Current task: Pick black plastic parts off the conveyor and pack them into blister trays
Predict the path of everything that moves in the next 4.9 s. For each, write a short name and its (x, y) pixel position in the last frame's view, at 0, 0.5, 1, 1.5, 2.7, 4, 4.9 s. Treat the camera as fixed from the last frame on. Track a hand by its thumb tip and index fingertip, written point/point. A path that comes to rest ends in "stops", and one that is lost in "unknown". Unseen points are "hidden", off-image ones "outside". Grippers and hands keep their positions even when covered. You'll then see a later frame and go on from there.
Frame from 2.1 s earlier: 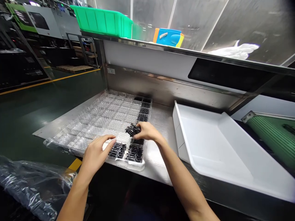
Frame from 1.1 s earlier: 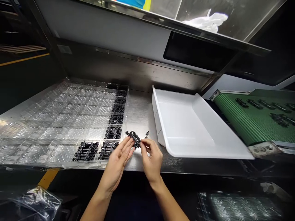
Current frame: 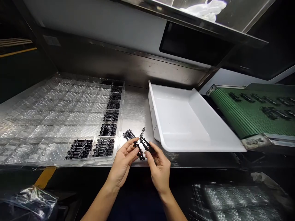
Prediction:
bunch of black plastic parts: (142, 148) (142, 159) (141, 166) (142, 167) (119, 167) (127, 171) (111, 175)
left hand: (139, 147)/(137, 138) (142, 159)/(146, 152) (142, 159)/(148, 158) (142, 163)/(147, 157) (122, 165)/(125, 157) (129, 168)/(134, 160) (113, 177)/(117, 166)
right hand: (147, 153)/(148, 143) (147, 162)/(147, 154) (137, 187)/(140, 152) (139, 191)/(150, 148) (142, 130)/(141, 124) (130, 189)/(131, 155) (126, 138)/(129, 129)

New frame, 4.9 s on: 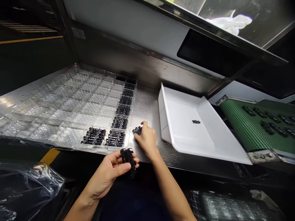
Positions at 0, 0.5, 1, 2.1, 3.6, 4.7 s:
bunch of black plastic parts: (129, 161) (139, 151) (146, 152) (147, 148) (140, 144) (142, 144)
small cluster of black plastic parts: (137, 131) (157, 155) (162, 158) hidden hidden hidden
left hand: (133, 163)/(133, 155) (145, 156)/(144, 147) (154, 159)/(153, 151) (147, 151)/(147, 143) (138, 143)/(141, 138) (142, 145)/(141, 138)
right hand: (137, 133)/(140, 125) (163, 156)/(154, 143) (168, 159)/(159, 144) (153, 147)/(151, 143) (147, 138)/(146, 137) (143, 145)/(148, 136)

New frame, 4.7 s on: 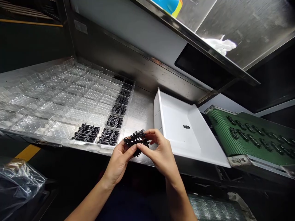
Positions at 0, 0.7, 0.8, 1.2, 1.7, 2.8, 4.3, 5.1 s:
bunch of black plastic parts: (137, 142) (137, 144) (137, 144) (137, 145) (137, 145) (132, 144) (106, 165) (88, 118)
left hand: (137, 144)/(136, 137) (139, 146)/(139, 138) (139, 148)/(139, 138) (140, 149)/(139, 139) (138, 148)/(138, 138) (137, 144)/(138, 138) (111, 170)/(126, 138) (18, 151)/(39, 128)
right hand: (138, 143)/(143, 136) (138, 145)/(146, 138) (138, 146)/(146, 139) (138, 148)/(147, 140) (139, 147)/(148, 141) (139, 146)/(140, 140) (116, 168)/(107, 156) (84, 123)/(93, 116)

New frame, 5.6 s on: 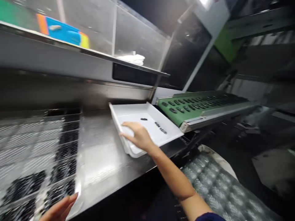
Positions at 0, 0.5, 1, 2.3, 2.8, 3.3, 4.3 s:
stack of black plastic parts: hidden (165, 110) (143, 134) (159, 142) (165, 139) (171, 135) (164, 148)
right hand: (121, 135)/(122, 125) (166, 118)/(165, 118) (169, 97)/(170, 97) (160, 158)/(156, 134) (145, 116)/(146, 117) (178, 144)/(175, 141) (167, 163)/(168, 135)

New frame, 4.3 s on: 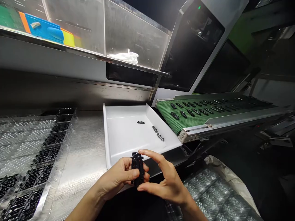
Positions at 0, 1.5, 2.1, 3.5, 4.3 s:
stack of black plastic parts: (137, 168) (140, 163) (134, 157) (144, 163) (140, 159)
left hand: (140, 172)/(146, 169) (144, 161)/(150, 159) (137, 153)/(143, 153) (148, 161)/(152, 158) (145, 158)/(149, 154)
right hand: (138, 190)/(143, 152) (137, 191)/(145, 141) (169, 117)/(166, 117) (145, 185)/(153, 140) (143, 180)/(151, 141)

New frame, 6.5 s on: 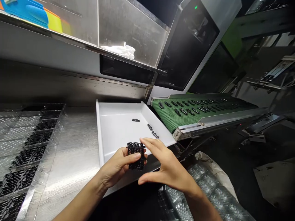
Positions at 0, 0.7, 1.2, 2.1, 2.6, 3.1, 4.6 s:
stack of black plastic parts: (136, 155) (134, 153) (129, 147) (130, 155) (134, 164) (138, 165) (130, 168)
left hand: (143, 154)/(147, 151) (141, 153)/(144, 149) (136, 145)/(140, 143) (138, 156)/(140, 150) (145, 166)/(147, 159) (146, 165)/(150, 159) (137, 165)/(140, 159)
right hand: (137, 176)/(138, 140) (139, 171)/(134, 136) (141, 123)/(141, 117) (137, 169)/(140, 153) (149, 190)/(155, 151) (141, 189)/(148, 151) (136, 189)/(136, 148)

